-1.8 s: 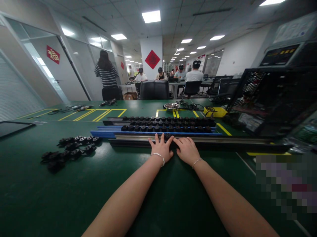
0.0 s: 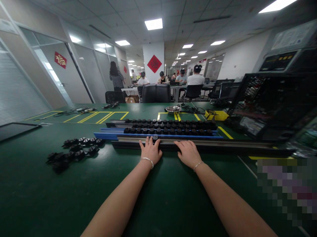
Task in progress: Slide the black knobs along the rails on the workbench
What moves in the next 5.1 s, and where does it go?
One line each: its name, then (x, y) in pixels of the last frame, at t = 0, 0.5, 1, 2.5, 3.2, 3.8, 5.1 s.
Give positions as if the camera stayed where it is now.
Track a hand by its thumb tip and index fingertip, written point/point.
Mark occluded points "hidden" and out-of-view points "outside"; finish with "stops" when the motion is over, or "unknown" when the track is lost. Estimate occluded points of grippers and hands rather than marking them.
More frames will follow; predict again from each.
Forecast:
black knob: (155, 138) (151, 138) (148, 138) (140, 138) (137, 138) (134, 138) (126, 137)
left hand: (160, 150)/(159, 140) (155, 149)/(155, 140) (153, 147)/(153, 139) (144, 145)/(144, 139) (142, 144)/(142, 139) (138, 144)/(138, 139) (131, 143)/(131, 138)

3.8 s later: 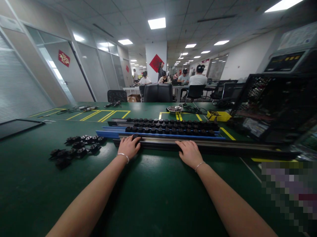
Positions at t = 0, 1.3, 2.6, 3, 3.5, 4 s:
black knob: (135, 137) (128, 136) (122, 136) (120, 136) (117, 136) (111, 136)
left hand: (140, 143)/(140, 138) (132, 142)/(132, 137) (125, 141)/(125, 137) (123, 139)/(123, 136) (119, 138)/(120, 136) (112, 139)/(114, 136)

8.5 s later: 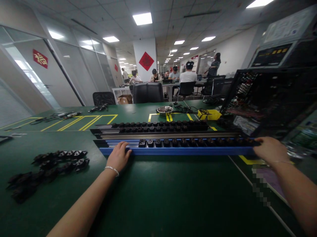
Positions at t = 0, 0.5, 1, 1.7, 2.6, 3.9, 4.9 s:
black knob: (142, 144) (142, 143) (141, 144) (140, 144) (137, 144) (129, 144) (118, 144)
left hand: (130, 149)/(130, 144) (146, 144)/(140, 140) (144, 143)/(139, 142) (143, 144)/(139, 143) (140, 144)/(135, 143) (131, 144)/(126, 141) (121, 144)/(115, 142)
right hand: (255, 146)/(252, 141) (170, 152)/(167, 144) (171, 150)/(169, 148) (172, 149)/(172, 148) stops

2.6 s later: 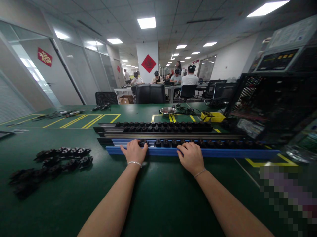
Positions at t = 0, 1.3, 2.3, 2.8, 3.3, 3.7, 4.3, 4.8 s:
black knob: (142, 144) (133, 143) (122, 143) (120, 142) (119, 143) (118, 143) (116, 143) (113, 143)
left hand: (145, 143)/(140, 142) (136, 143)/(131, 140) (125, 142)/(120, 140) (123, 142)/(118, 141) (122, 142)/(116, 141) (121, 143)/(115, 141) (121, 143)/(114, 142) (117, 143)/(111, 143)

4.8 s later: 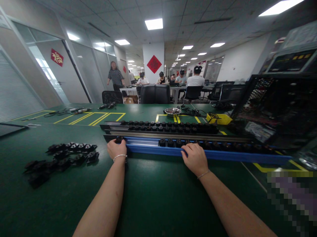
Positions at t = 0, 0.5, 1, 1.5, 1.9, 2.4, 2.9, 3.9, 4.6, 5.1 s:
black knob: (119, 140) (117, 140) (113, 140) (102, 144) (99, 147) stops
black knob: (162, 143) (162, 143) (162, 143) (162, 143) (162, 143) (162, 143) (163, 142) (154, 141) (145, 141) (142, 140)
left hand: (123, 140)/(117, 140) (121, 139)/(115, 139) (117, 139)/(111, 139) (106, 144)/(100, 143) (99, 148)/(93, 146) (138, 136)/(136, 132) (165, 144)/(161, 137) (157, 142)/(153, 140) (147, 141)/(145, 139) (144, 141)/(142, 138)

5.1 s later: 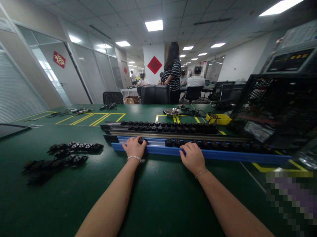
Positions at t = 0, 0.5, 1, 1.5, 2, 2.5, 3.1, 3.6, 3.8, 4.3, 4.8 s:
black knob: (141, 140) (138, 140) (135, 140) (131, 140) (129, 140) (125, 140) (123, 140) (121, 140) (120, 140) (117, 140) (115, 139)
left hand: (143, 141)/(141, 138) (140, 141)/(138, 137) (137, 140)/(134, 136) (133, 140)/(130, 136) (131, 140)/(127, 136) (128, 139)/(124, 136) (126, 139)/(122, 136) (124, 140)/(120, 137) (123, 139)/(119, 137) (120, 139)/(116, 136) (118, 139)/(115, 137)

